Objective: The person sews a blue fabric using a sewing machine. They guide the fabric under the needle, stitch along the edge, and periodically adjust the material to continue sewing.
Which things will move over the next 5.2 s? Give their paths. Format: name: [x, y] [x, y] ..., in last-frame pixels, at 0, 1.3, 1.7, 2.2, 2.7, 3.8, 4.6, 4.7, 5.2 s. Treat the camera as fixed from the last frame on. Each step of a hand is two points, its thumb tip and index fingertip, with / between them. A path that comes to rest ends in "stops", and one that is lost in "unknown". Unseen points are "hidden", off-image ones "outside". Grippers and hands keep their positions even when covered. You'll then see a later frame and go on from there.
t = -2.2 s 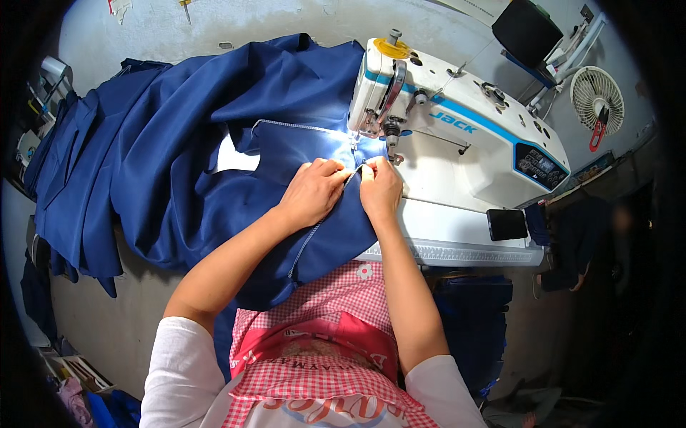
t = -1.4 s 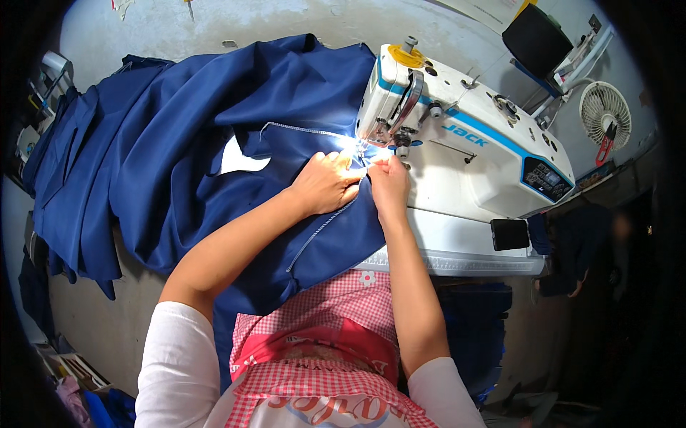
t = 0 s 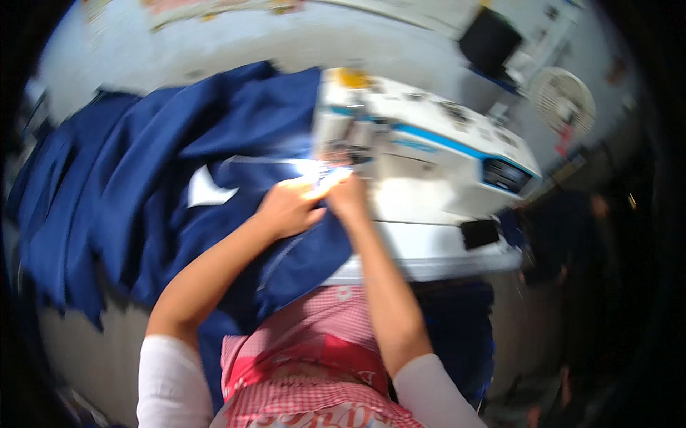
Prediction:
navy blue fabric garment with overlocked panel: [209, 203] [193, 166] [204, 203] [206, 207] stops
left hand: [319, 210]/[324, 192] [293, 202]/[294, 192] [307, 202]/[317, 187] [304, 205]/[305, 198] [305, 196]/[303, 192] [315, 178]/[313, 173] [319, 184]/[317, 180] [316, 181]/[316, 177] [316, 209]/[316, 199]
right hand: [326, 182]/[328, 186] [305, 180]/[311, 178] [328, 194]/[329, 184] [324, 199]/[327, 200] [323, 200]/[325, 200] [321, 204]/[326, 202] stops

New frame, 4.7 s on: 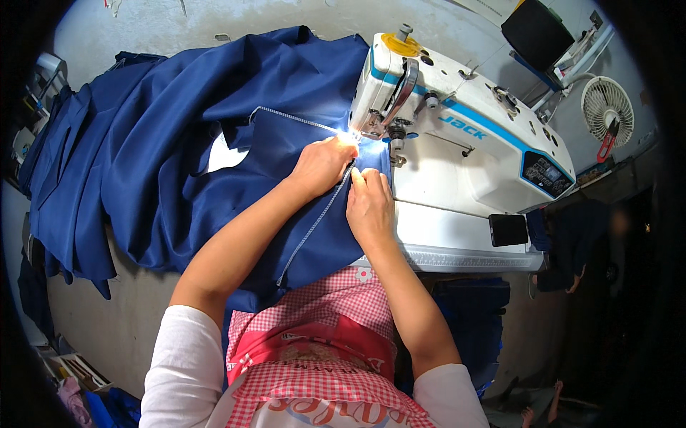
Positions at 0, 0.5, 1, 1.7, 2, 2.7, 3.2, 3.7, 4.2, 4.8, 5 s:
navy blue fabric garment with overlocked panel: [229, 178] [227, 180] [228, 180] [226, 177] [227, 176] [233, 170] [233, 171] [234, 170] [235, 166] [237, 160] [240, 158]
left hand: [349, 158]/[350, 153] [347, 188]/[348, 177] [349, 187]/[352, 172] [347, 159]/[342, 155] [349, 157]/[347, 154] [349, 185]/[353, 172] [349, 185]/[352, 172] [349, 184]/[352, 170] [350, 180]/[351, 166] [343, 175]/[349, 159] [345, 173]/[349, 162]
right hand: [352, 186]/[353, 174] [354, 187]/[356, 177] [358, 185]/[356, 168] [355, 180]/[355, 173] [355, 181]/[355, 169] [357, 175]/[357, 168] [358, 178]/[355, 170] [360, 175]/[356, 165] [361, 171]/[357, 158] [376, 217]/[355, 197] [371, 211]/[359, 197]

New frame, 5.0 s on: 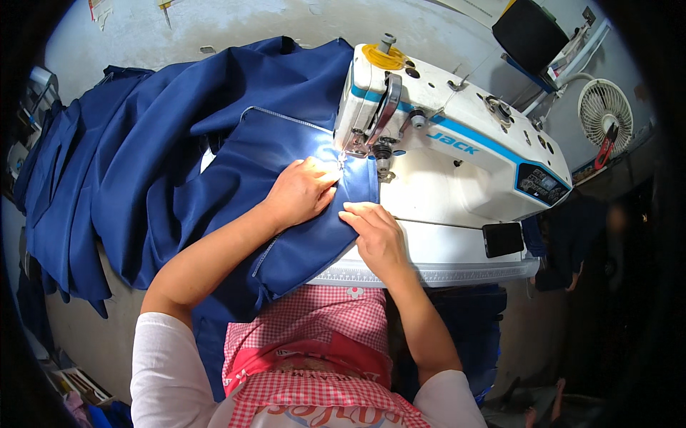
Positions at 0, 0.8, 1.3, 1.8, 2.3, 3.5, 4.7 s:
navy blue fabric garment with overlocked panel: [225, 180] [224, 177] [213, 184] [218, 178] [224, 171] [215, 162] [213, 158]
left hand: [333, 191]/[336, 179] [336, 218]/[334, 195] [302, 260]/[312, 244] [338, 208]/[343, 188] [335, 196]/[340, 181] [310, 203]/[328, 192] [321, 171]/[330, 169]
right hand: [360, 228]/[347, 216] [357, 221]/[347, 217] [352, 218]/[346, 215] [349, 221]/[345, 222] [342, 211]/[337, 209] [339, 196]/[342, 195] [343, 200]/[344, 200]

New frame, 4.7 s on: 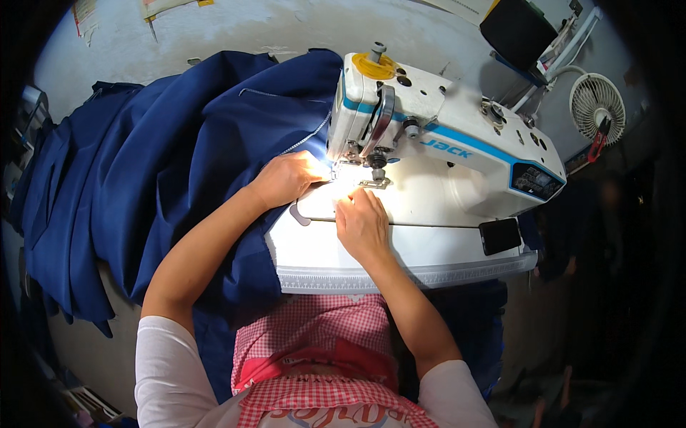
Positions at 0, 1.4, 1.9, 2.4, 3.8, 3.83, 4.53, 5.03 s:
navy blue fabric garment with overlocked panel: [209, 173] [232, 212] [225, 242] [220, 235] [222, 240] [223, 238] [223, 218] [221, 215]
left hand: [318, 181]/[327, 179] [326, 212]/[329, 192] [280, 203]/[285, 190] [337, 223]/[338, 199] [329, 226]/[334, 212] [331, 224]/[335, 209] [330, 215]/[339, 194] [329, 218]/[340, 195]
right hand: [341, 208]/[342, 209] [378, 355]/[380, 332] [342, 369]/[336, 349] [355, 319]/[357, 300] [343, 261]/[347, 263] [343, 262]/[347, 265] [339, 235]/[343, 236] [342, 221]/[342, 219]

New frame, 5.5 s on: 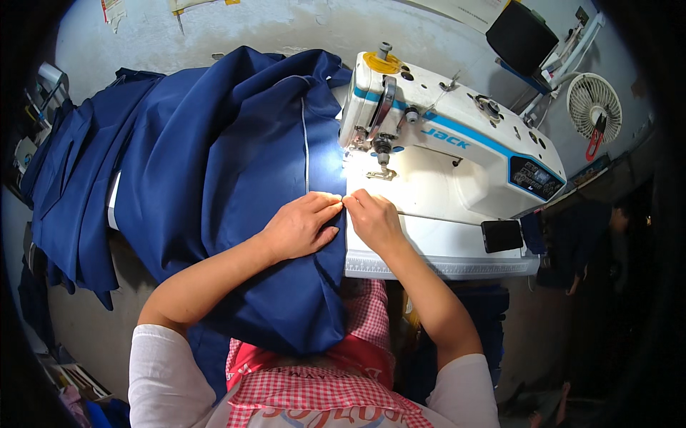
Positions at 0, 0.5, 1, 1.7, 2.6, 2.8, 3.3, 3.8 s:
navy blue fabric garment with overlocked panel: [236, 196] [237, 186] [246, 173] [213, 172] [235, 195] [230, 197] [246, 196] [230, 228]
left hand: [333, 229]/[341, 206] [332, 199]/[341, 183] [322, 168]/[325, 163] [224, 298]/[200, 284] [204, 348]/[176, 334] [213, 352]/[186, 333] [146, 327]/[137, 305] [199, 316]/[200, 300]
right hand: [351, 205]/[351, 205] [353, 192]/[349, 188] [340, 225]/[328, 201] [222, 324]/[227, 322] [211, 330]/[196, 323] [204, 339]/[190, 331] [243, 316]/[249, 317] [302, 291]/[300, 297]

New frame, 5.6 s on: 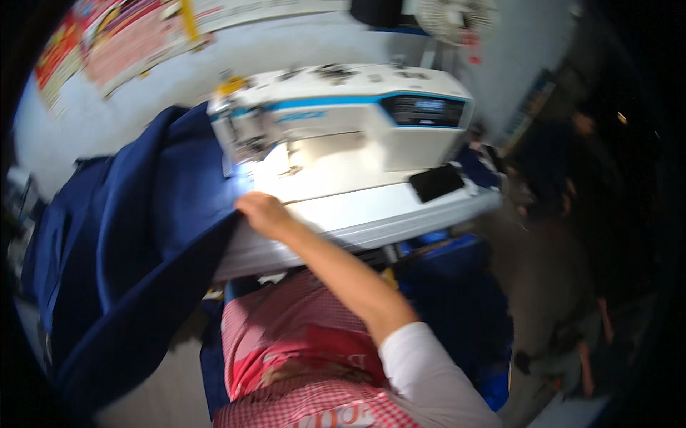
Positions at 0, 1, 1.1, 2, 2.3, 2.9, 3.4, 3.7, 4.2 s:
navy blue fabric garment with overlocked panel: [155, 230] [179, 229] [177, 222] [178, 173] [170, 174] [186, 212] [182, 224] [185, 212] [193, 182]
right hand: [246, 212]/[241, 210] [264, 313]/[263, 306] [261, 301]/[260, 294] [253, 187]/[258, 185] [248, 184]/[251, 183] [269, 324]/[257, 322] [272, 322]/[263, 319] [275, 301]/[262, 298] [267, 239]/[263, 235]

